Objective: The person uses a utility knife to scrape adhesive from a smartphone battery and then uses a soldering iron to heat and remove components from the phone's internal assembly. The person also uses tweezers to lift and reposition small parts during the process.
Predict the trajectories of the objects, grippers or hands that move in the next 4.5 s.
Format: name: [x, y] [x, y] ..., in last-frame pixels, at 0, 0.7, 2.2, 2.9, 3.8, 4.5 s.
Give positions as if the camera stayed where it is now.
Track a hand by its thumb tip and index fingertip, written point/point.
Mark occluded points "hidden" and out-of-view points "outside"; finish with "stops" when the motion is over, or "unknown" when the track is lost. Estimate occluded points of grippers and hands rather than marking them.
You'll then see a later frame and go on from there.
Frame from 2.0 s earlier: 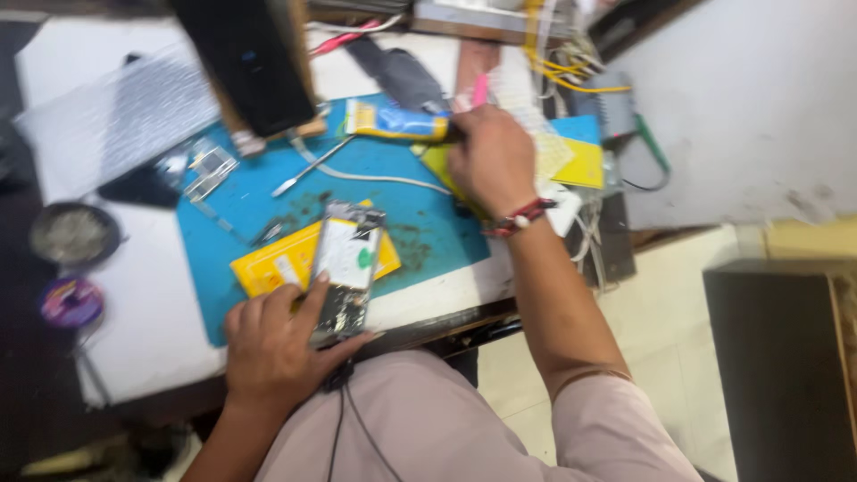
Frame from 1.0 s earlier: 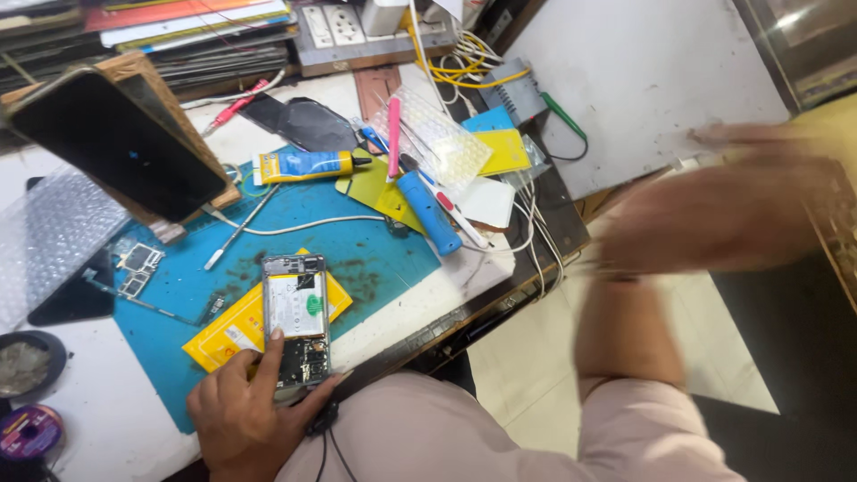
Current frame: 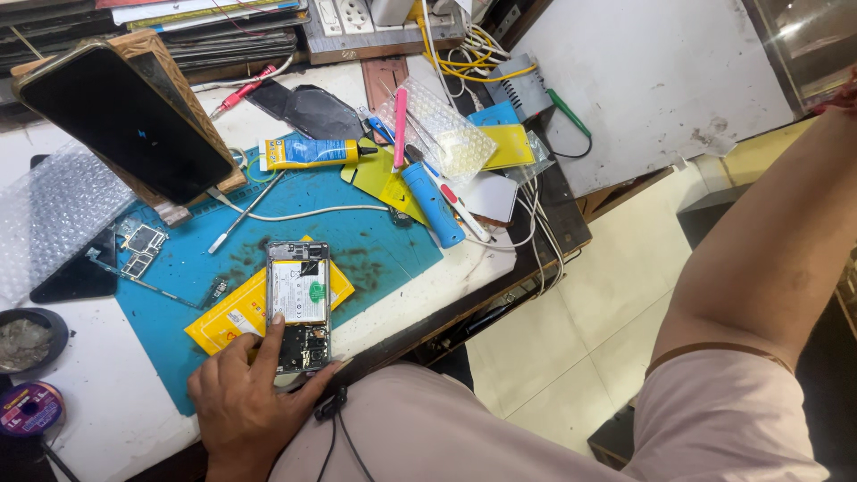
opened smartphone with exposed battery: [299, 308] [297, 303] [289, 311] [283, 311] [279, 314] [287, 312]
blue utility knife: [379, 127] [373, 126] [340, 199] [337, 228] [335, 235] [331, 264]
left hand: [333, 372]/[274, 324] [333, 365]/[273, 319] [327, 370]/[268, 321] [320, 373]/[265, 326] [315, 374]/[261, 327] [325, 365]/[269, 318]
right hand: [798, 15]/[815, 2] [381, 131]/[380, 119] [296, 234]/[296, 228] [271, 247]/[276, 236] [265, 251]/[265, 244] [273, 268]/[266, 258]

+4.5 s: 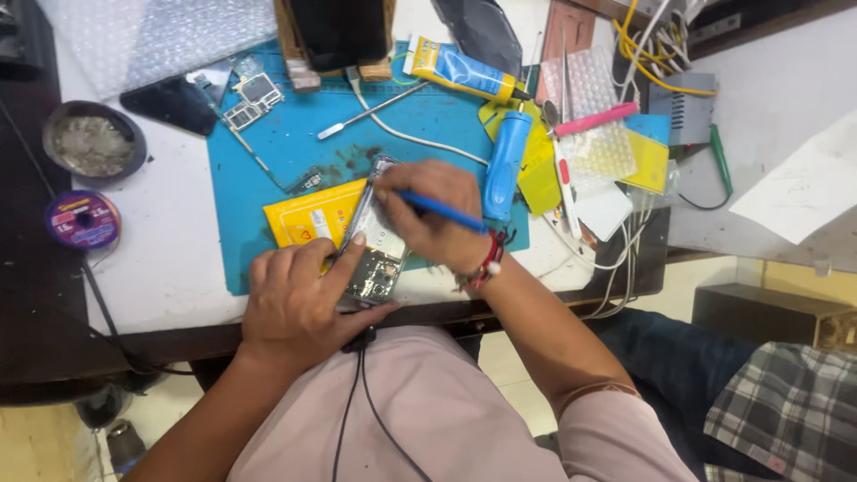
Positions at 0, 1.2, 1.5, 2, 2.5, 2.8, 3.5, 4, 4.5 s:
opened smartphone with exposed battery: [378, 238] [374, 236] [374, 235] [379, 216] [376, 229] [374, 230] [379, 220] [390, 216] [393, 213]
blue utility knife: [437, 209] [440, 218] [440, 220] [428, 263] [433, 245] [427, 258] [429, 271] [419, 298] [421, 296]
left hand: [391, 306]/[359, 237] [389, 310]/[359, 240] [388, 309]/[357, 240] [388, 309]/[357, 241] [385, 320]/[341, 227] [363, 307]/[334, 182] [371, 304]/[356, 174] [368, 296]/[370, 205] [368, 297]/[368, 208]
right hand: [387, 189]/[387, 176] [378, 210]/[377, 203] [376, 215]/[373, 205] [371, 231]/[366, 223] [379, 215]/[379, 207] [374, 226]/[375, 215] [366, 251]/[366, 244] [364, 263]/[365, 259] [361, 272]/[361, 268]

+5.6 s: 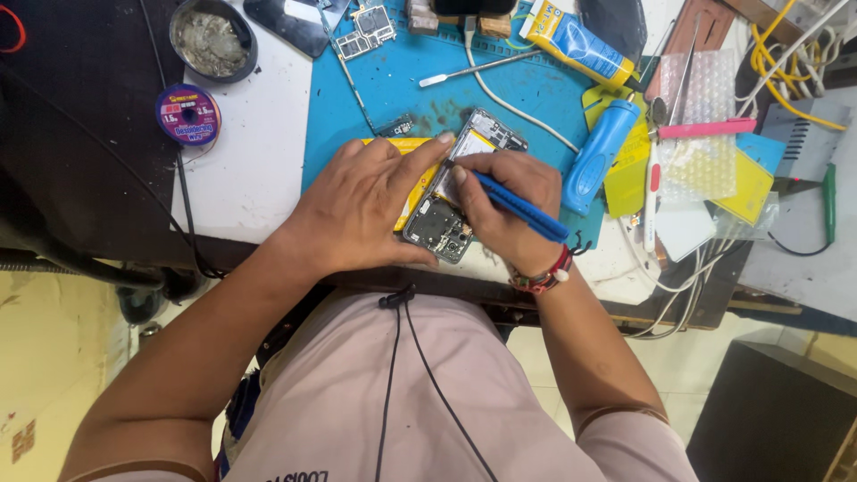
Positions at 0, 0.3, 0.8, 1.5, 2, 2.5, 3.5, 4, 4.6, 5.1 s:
opened smartphone with exposed battery: [459, 183] [460, 185] [460, 186] [460, 186] [460, 185] [458, 186] [470, 175] [468, 187] [459, 214] [460, 192]
blue utility knife: [516, 205] [529, 189] [532, 187] [544, 164] [540, 168] [520, 194] [477, 272] [538, 254] [517, 244] [556, 206]
left hand: [428, 267]/[444, 139] [431, 265]/[440, 187] [434, 266]/[442, 189] [435, 266]/[441, 190] [435, 264]/[441, 189] [432, 266]/[441, 191] [429, 256]/[450, 155] [439, 280]/[443, 178] [426, 257]/[437, 170] [448, 261]/[422, 184]
right hand: [459, 172]/[462, 168] [471, 151]/[475, 147] [476, 146]/[479, 140] [489, 124]/[491, 117] [485, 128]/[486, 120] [474, 147]/[475, 136] [427, 237]/[425, 225] [508, 207]/[532, 178] [487, 204]/[500, 156] [529, 172]/[527, 155]

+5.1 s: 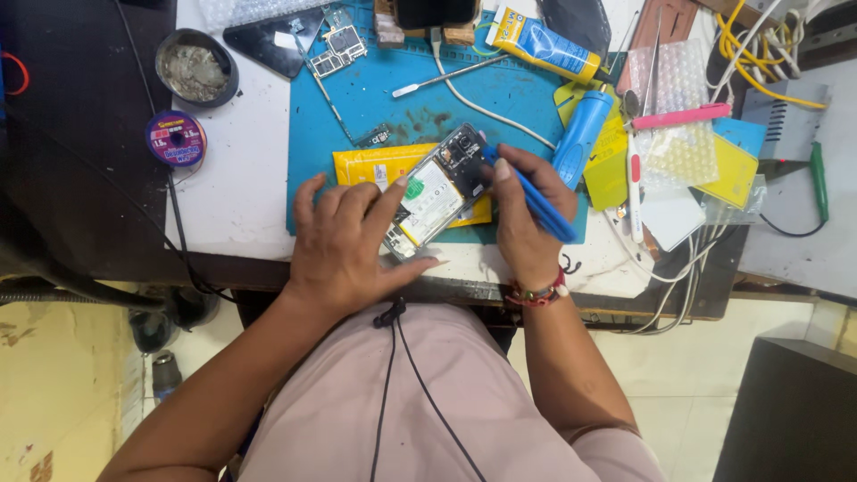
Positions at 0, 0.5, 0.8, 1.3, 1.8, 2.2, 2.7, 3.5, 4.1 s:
blue utility knife: [533, 198] [511, 190] [503, 198] [512, 185] [516, 182] [523, 176] [467, 228] [487, 211] [481, 214]
left hand: [430, 260]/[399, 186] [429, 255]/[407, 193] [427, 253]/[408, 193] [427, 252]/[408, 191] [427, 254]/[409, 191] [426, 254]/[409, 193] [428, 257]/[410, 191] [427, 253]/[381, 181] [415, 273]/[386, 146]
right hand: [503, 167]/[500, 151] [483, 153]/[481, 142] [478, 152]/[473, 148] [474, 150]/[471, 147] [475, 146]/[473, 145] [478, 139]/[474, 142] [443, 177]/[441, 175] [444, 179]/[443, 175] [439, 184]/[438, 178]

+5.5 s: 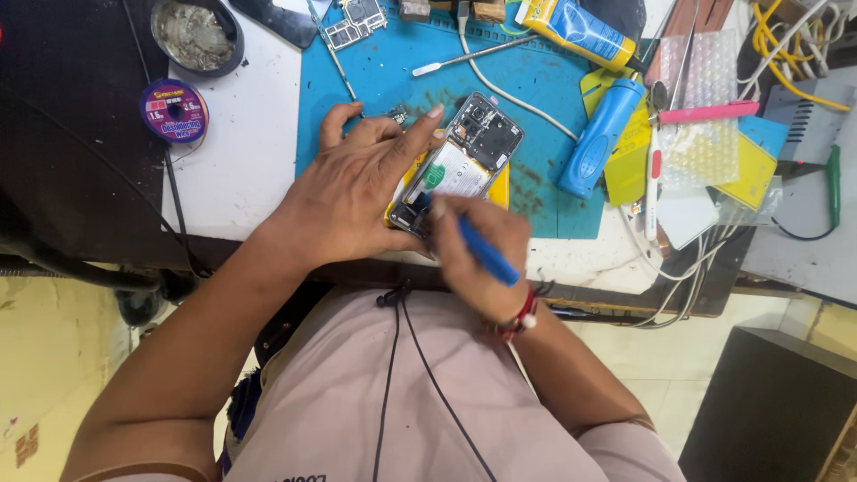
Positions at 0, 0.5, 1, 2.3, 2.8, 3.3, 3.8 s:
blue utility knife: [477, 245] [465, 265] [499, 220] [469, 268] [521, 252] [536, 233] [533, 229]
left hand: [426, 251]/[433, 104] [426, 246]/[435, 108] [422, 250]/[439, 114] [425, 244]/[447, 123] [433, 251]/[440, 131] [424, 157]/[414, 160] [449, 252]/[445, 194]
right hand: [437, 202]/[435, 196] [428, 212]/[426, 217] [451, 194]/[447, 190] [427, 230]/[423, 221] [486, 226]/[476, 218] [526, 225]/[527, 191] [528, 222]/[531, 182]

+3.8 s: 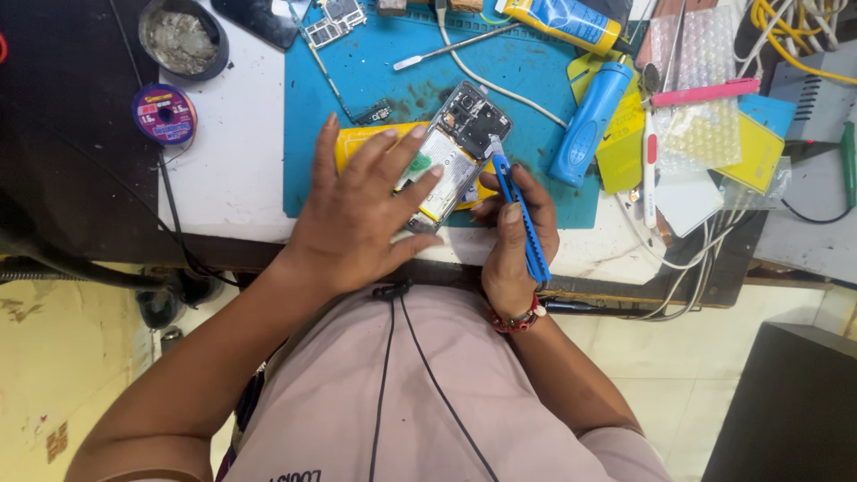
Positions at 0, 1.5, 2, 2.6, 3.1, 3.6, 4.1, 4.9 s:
opened smartphone with exposed battery: [447, 158] [444, 161] [453, 168] [414, 165] [401, 165] [405, 166] stops
blue utility knife: [521, 217] [522, 244] [543, 190] hidden hidden hidden [508, 190] [508, 190]
left hand: [435, 243]/[429, 185] [427, 161]/[378, 128] [422, 225]/[418, 108] [410, 220]/[372, 142] [404, 212]/[377, 146] stops
right hand: [514, 210]/[518, 171] [492, 213]/[491, 197] [548, 192]/[558, 145] [414, 149]/[406, 130] [401, 149]/[394, 132] [402, 148]/[398, 133] [402, 152]/[397, 138] [400, 154]/[393, 141]

